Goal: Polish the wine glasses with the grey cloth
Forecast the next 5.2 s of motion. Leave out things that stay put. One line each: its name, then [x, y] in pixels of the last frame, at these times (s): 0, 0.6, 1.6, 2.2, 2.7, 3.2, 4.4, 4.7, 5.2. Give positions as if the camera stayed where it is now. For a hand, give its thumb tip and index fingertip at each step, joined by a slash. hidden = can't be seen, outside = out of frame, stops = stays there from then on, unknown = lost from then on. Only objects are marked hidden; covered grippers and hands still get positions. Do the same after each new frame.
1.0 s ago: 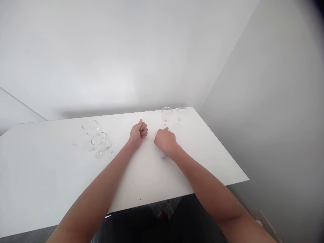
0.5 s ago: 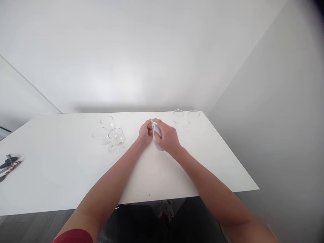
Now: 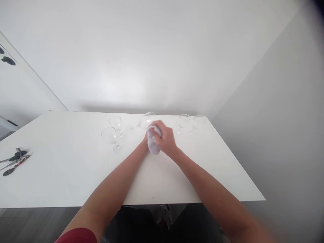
grey cloth: [153, 140] [163, 133] [153, 134] [152, 128] [153, 120] [157, 132] [157, 132] [158, 130] [156, 133]
clear wine glass: [145, 122] [150, 122] hidden [150, 121] [152, 115] [152, 122] [153, 121] [154, 121] [150, 122]
left hand: [153, 123]/[159, 125] [148, 118]/[149, 117] unknown
right hand: [150, 129]/[149, 127] [171, 123]/[171, 122] [153, 138]/[148, 124] [153, 135]/[147, 121] [156, 132]/[151, 119] [158, 132]/[152, 120] [156, 133]/[153, 120] [158, 132]/[155, 121] [157, 132]/[153, 125]

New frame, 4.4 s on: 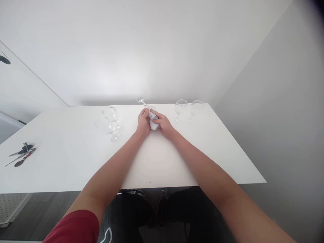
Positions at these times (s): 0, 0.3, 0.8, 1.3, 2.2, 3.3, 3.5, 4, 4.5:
grey cloth: [154, 121] [155, 119] [153, 122] [151, 113] [157, 114] [161, 118] [156, 116] [159, 117] [162, 116]
right hand: [153, 122]/[149, 110] [154, 121]/[151, 110] [154, 121]/[149, 114] [155, 116]/[150, 110] [162, 110]/[157, 110] [164, 113]/[159, 111] [158, 115]/[155, 109] [161, 114]/[157, 109] [164, 111]/[159, 108]

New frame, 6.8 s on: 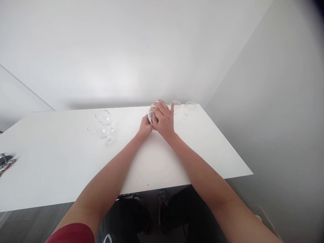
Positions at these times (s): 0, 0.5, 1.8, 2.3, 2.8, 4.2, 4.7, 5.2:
grey cloth: [152, 114] [161, 107] [159, 115] [154, 122] [152, 123] [153, 123] [161, 115] [160, 118]
clear wine glass: [153, 116] [155, 111] [155, 108] [148, 112] [147, 112] [141, 110] [146, 109] [144, 110]
left hand: [160, 121]/[157, 120] [157, 118]/[155, 120] [159, 117]/[157, 114] [144, 109]/[152, 108] [144, 109]/[150, 107] [137, 108]/[141, 103] [149, 114]/[145, 104] [144, 111]/[143, 103]
right hand: [155, 114]/[149, 111] [160, 108]/[158, 103] [156, 116]/[157, 114] [155, 113]/[153, 122] [154, 114]/[152, 126] [157, 111]/[153, 115] [159, 113]/[161, 113] [160, 111]/[162, 112]

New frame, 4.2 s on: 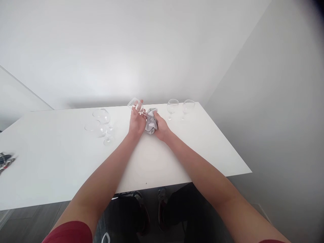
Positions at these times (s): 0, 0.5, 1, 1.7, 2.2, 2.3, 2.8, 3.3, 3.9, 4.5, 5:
grey cloth: [151, 122] [158, 114] [158, 116] [155, 118] [124, 151] [126, 147] [126, 142] [127, 140] [126, 141] [128, 139] [127, 138]
clear wine glass: [138, 108] [143, 107] [141, 108] [140, 109] [153, 112] [155, 113] [165, 118] [175, 116] [185, 118] [192, 116] [191, 116]
left hand: [133, 106]/[138, 101] [146, 112]/[142, 102] [141, 109]/[140, 101] [134, 105]/[143, 106] [153, 112]/[154, 106] [157, 116]/[157, 108] [164, 125]/[164, 112] [168, 130]/[168, 129] [173, 139]/[179, 135] [177, 143]/[183, 140] [177, 144]/[182, 139]
right hand: [155, 109]/[151, 114] [157, 111]/[159, 111] [157, 109]/[159, 110] [156, 110]/[154, 115] [123, 153]/[121, 150] [123, 151]/[122, 148] [123, 147]/[121, 142] [124, 143]/[123, 141] [123, 145]/[123, 142] [124, 145]/[123, 141] [124, 140]/[122, 138]

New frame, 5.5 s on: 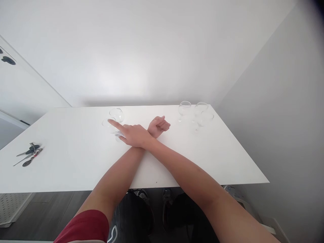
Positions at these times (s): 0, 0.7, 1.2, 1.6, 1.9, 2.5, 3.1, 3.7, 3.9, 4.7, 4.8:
grey cloth: [120, 134] [167, 118] [163, 116] [155, 122] [155, 121] [158, 117] [159, 118] [164, 114] [168, 114] [174, 112] [174, 112]
clear wine glass: [112, 127] [163, 107] [148, 115] [145, 115] [149, 113] [155, 109] [157, 109] [158, 108] [160, 108] [164, 116] [165, 116]
left hand: [165, 115]/[155, 124] [146, 108]/[156, 109] [144, 109]/[148, 112] [142, 108]/[146, 112] [149, 107]/[152, 110] [151, 106]/[157, 107] [154, 107]/[160, 106] [158, 109]/[159, 102] [163, 113]/[162, 103] [158, 117]/[164, 117] [159, 117]/[165, 124]
right hand: [119, 136]/[110, 124] [166, 117]/[164, 115] [165, 120]/[165, 112] [156, 119]/[153, 115] [156, 123]/[153, 124] [157, 122]/[154, 116] [158, 122]/[156, 113] [166, 116]/[163, 112] [169, 112]/[166, 112] [177, 110]/[173, 107] [178, 109]/[174, 106]

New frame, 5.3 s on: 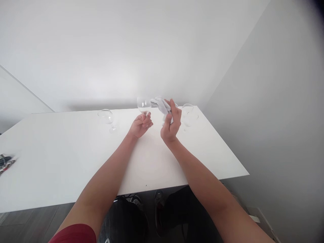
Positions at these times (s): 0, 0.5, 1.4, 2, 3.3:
grey cloth: [163, 107] [151, 114] [154, 122] stops
clear wine glass: [144, 108] [139, 108] [137, 109] [153, 118] [157, 119]
left hand: [147, 117]/[149, 118] [149, 114]/[147, 116] [140, 110]/[144, 115] [156, 127]/[150, 130] [158, 128]/[154, 130]
right hand: [168, 113]/[167, 100] [157, 112]/[151, 113] [166, 110]/[162, 120] [157, 113]/[158, 110] [156, 112]/[160, 109]

